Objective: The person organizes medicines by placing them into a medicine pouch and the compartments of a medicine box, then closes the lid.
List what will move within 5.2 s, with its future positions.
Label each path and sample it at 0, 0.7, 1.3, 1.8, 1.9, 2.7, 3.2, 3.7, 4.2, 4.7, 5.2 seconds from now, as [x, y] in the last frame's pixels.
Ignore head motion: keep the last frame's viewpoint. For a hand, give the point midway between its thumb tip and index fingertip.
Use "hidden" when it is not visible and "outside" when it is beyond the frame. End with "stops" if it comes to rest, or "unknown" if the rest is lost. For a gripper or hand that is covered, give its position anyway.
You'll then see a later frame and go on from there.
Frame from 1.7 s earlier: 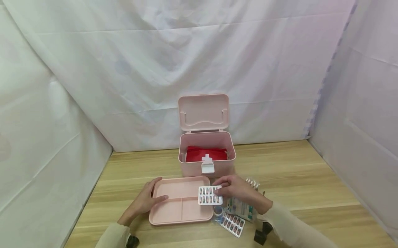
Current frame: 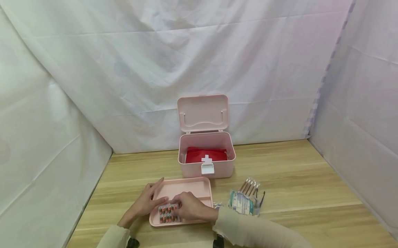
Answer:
green and white bandage packet: [242, 204] [242, 204] [242, 204] [242, 204] [242, 204] [242, 203] [242, 199] [243, 197] [235, 192] [218, 194] [205, 194]
right hand: [170, 213] [171, 209] [196, 192] [227, 187] [231, 189] [238, 198] [238, 193] [237, 190] [229, 184] [212, 186] [198, 187]

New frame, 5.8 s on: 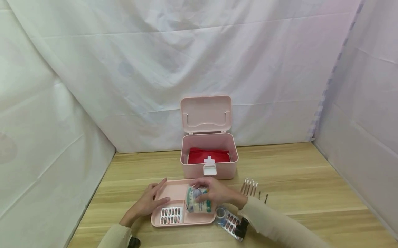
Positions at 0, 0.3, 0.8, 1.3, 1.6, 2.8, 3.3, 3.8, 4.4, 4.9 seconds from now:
green and white bandage packet: [200, 200] [198, 200] [197, 208] stops
right hand: [192, 195] [191, 196] [190, 204] [190, 206] [191, 206] [201, 194] [215, 190] [240, 180] [253, 182] [250, 185]

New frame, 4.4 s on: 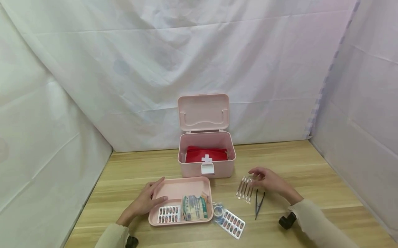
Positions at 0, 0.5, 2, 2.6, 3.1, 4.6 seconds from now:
pack of cotton swabs: [246, 189] [246, 189] [249, 183] [231, 191] [214, 192] [193, 184]
right hand: [251, 180] [248, 183] [249, 174] [234, 182] [220, 185] [200, 181]

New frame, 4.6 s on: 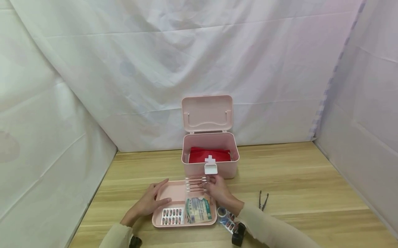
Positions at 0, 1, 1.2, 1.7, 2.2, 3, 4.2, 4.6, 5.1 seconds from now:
pack of cotton swabs: [196, 184] [188, 191] stops
blue plastic tweezers: [262, 203] [262, 203] [262, 203] [262, 203] [262, 203] [262, 203] [255, 195] stops
right hand: [203, 182] [198, 187] [199, 188] [213, 187] [232, 184] [258, 193] stops

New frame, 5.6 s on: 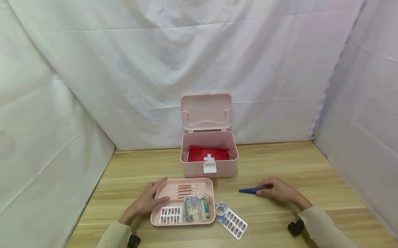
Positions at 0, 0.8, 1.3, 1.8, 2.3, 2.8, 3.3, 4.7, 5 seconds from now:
blue plastic tweezers: [252, 190] [250, 184] [235, 186] [212, 189] [201, 187] [192, 189] [189, 189] [186, 194] [187, 194]
right hand: [258, 193] [256, 184] [241, 186] [217, 190] [205, 190] [196, 189] [189, 189] [188, 194] [191, 191]

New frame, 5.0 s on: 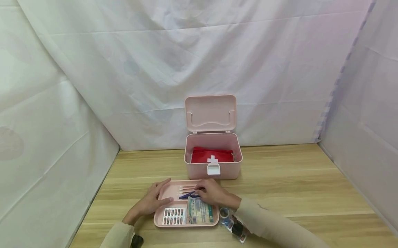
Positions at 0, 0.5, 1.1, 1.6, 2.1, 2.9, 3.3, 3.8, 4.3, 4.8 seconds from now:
tape roll in clear wrapper: [224, 213] [224, 213] [224, 213] [224, 213] [224, 213] [225, 212] [227, 207] [228, 201] [228, 200] [230, 193]
right hand: [195, 193] [204, 191] [221, 191] [225, 200] [224, 207] [225, 213] [227, 209] [228, 201] [230, 199] [232, 190]

